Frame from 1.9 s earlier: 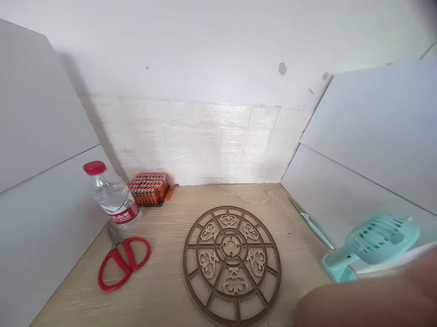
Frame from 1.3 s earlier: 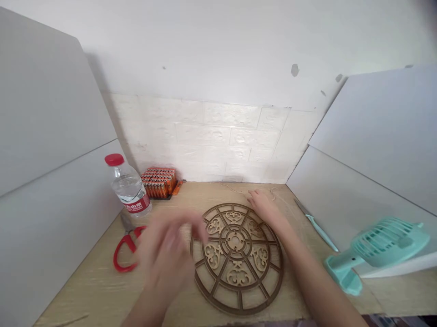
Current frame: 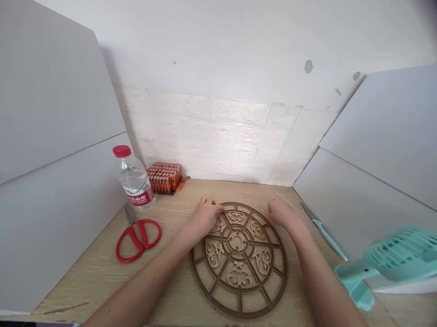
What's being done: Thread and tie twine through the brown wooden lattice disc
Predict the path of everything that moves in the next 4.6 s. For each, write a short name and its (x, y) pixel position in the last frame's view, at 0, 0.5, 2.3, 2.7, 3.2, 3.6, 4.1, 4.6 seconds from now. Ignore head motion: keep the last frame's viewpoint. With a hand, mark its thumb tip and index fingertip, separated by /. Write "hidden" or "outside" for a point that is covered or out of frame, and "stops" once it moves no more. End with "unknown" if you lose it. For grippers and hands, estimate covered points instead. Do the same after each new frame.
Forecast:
brown wooden lattice disc: (238, 243) (237, 239) hidden (220, 227) (219, 217) (220, 197) (250, 175) (250, 173)
length of thin twine: (285, 200) (289, 204) (289, 220) (280, 216) (281, 215) (285, 220) (283, 214) (292, 223)
right hand: (264, 209)/(268, 211) (247, 199)/(248, 198) (234, 211)/(236, 215) (227, 223)/(228, 226) (247, 194)/(249, 199) (256, 188)/(257, 194) (291, 180)/(290, 184) (296, 176)/(297, 179)

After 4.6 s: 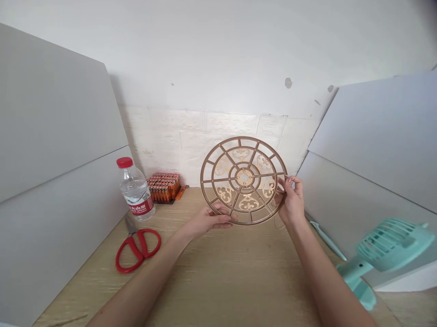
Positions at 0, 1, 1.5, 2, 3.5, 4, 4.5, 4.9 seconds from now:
brown wooden lattice disc: (244, 178) (244, 177) (250, 182) (251, 182) (230, 184) (224, 192) (233, 188) (231, 206)
length of thin twine: (277, 216) (277, 216) (274, 221) (274, 219) hidden (278, 216) (275, 225) (273, 232)
left hand: (231, 220)/(229, 216) (227, 217)/(226, 214) (230, 219)/(232, 217) (231, 219)/(232, 217) (205, 190)/(216, 191) (229, 217)/(238, 211) (216, 214)/(218, 214) (195, 221)/(194, 230)
right hand: (286, 179)/(289, 181) (276, 182)/(275, 181) (272, 188)/(270, 184) (272, 188)/(270, 185) (250, 191)/(265, 183) (246, 195)/(263, 185) unknown

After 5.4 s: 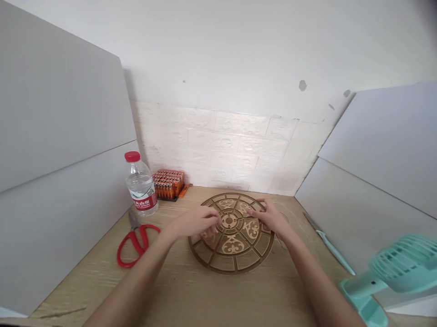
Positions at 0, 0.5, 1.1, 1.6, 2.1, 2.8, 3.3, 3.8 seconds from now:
brown wooden lattice disc: (230, 223) (226, 238) stops
left hand: (217, 222)/(221, 231) (236, 241)/(240, 229) (235, 244)/(243, 237) (235, 244)/(244, 238) (235, 245)/(241, 243) stops
right hand: (248, 209)/(255, 201) (250, 230)/(256, 228) (246, 230)/(250, 233) (248, 230)/(246, 233) (243, 226)/(243, 233) stops

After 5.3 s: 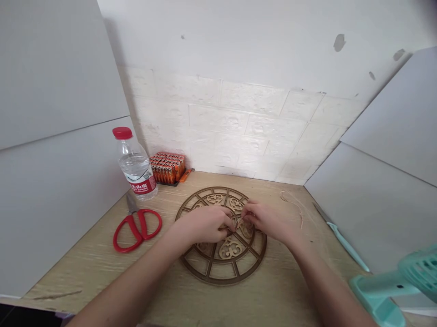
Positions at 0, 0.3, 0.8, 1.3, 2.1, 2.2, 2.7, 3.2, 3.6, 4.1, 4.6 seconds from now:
left hand: (227, 232)/(236, 235) (229, 233)/(235, 236) (228, 234)/(237, 239) (231, 234)/(238, 240) (230, 235)/(238, 241) (229, 235)/(238, 241) (229, 236)/(239, 241) (230, 236)/(239, 240) (225, 236)/(237, 240) (228, 237)/(239, 243) (226, 238)/(237, 244)
right hand: (250, 217)/(246, 222) (245, 215)/(240, 219) (249, 221)/(243, 223) (251, 217)/(246, 221) (241, 215)/(242, 217) (241, 216)/(242, 219) (238, 214)/(240, 217) (239, 214)/(241, 216) (238, 215)/(239, 216) (239, 213)/(241, 215) (239, 210)/(239, 214)

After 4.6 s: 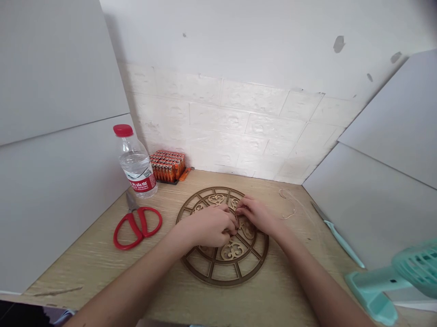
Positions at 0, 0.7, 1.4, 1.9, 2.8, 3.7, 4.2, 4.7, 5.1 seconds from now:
left hand: (226, 236)/(236, 241) (227, 236)/(238, 241) (225, 234)/(238, 238) (225, 235)/(239, 239) (229, 234)/(239, 240) (235, 235)/(238, 240) (236, 236)/(240, 239) (238, 235)/(238, 241) (240, 234)/(234, 242)

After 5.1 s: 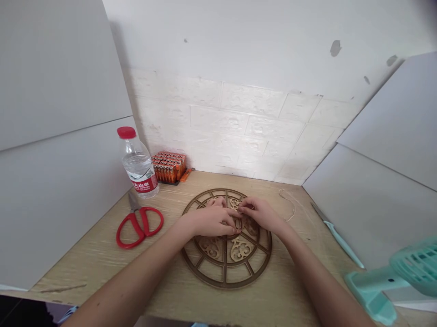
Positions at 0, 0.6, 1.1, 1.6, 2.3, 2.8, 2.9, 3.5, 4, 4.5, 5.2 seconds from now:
left hand: (240, 233)/(234, 241) (241, 234)/(235, 240) (241, 234)/(239, 238) (240, 234)/(238, 239) (241, 234)/(237, 240) (240, 235)/(241, 239) (241, 234)/(240, 239) (238, 234)/(242, 236) (235, 230)/(241, 232) (238, 234)/(245, 235) (212, 200)/(203, 195)

